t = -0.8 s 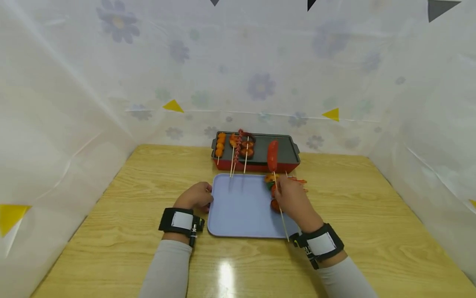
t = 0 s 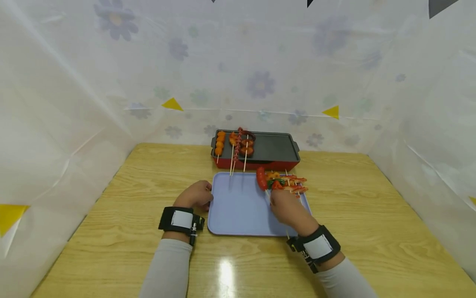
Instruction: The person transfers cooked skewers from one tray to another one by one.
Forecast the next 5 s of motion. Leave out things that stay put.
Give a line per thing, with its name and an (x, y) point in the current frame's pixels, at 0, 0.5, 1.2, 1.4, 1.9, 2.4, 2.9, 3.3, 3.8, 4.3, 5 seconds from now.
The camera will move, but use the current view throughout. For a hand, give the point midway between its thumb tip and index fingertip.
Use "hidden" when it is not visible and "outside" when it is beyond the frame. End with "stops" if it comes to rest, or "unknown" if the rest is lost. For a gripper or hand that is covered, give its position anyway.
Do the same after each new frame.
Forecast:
right hand: (275, 206) (274, 211) (270, 211) (264, 191) (262, 184) (270, 179) (298, 173) (309, 180) (313, 202) (309, 205) (310, 206)

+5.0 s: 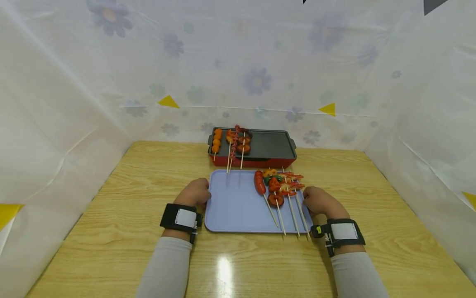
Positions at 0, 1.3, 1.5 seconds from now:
left hand: (209, 195) (244, 158) (247, 161)

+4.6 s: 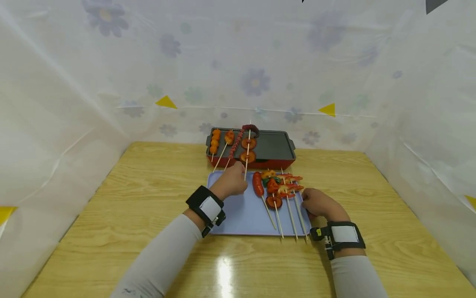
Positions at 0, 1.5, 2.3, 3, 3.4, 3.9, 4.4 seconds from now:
brown mushroom skewer: (249, 144) (245, 184) stops
left hand: (246, 180) (242, 222) (242, 221) (253, 200) (247, 183) (241, 163) (236, 159)

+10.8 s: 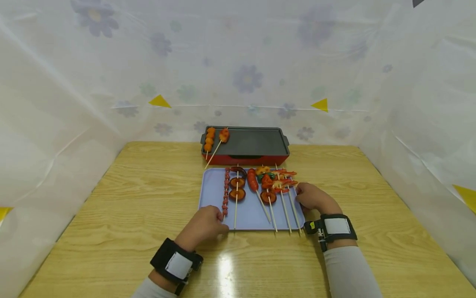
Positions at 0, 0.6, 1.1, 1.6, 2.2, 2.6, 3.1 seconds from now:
left hand: (224, 230) (226, 194) (222, 188) (219, 163) (220, 157) (221, 158) (218, 155)

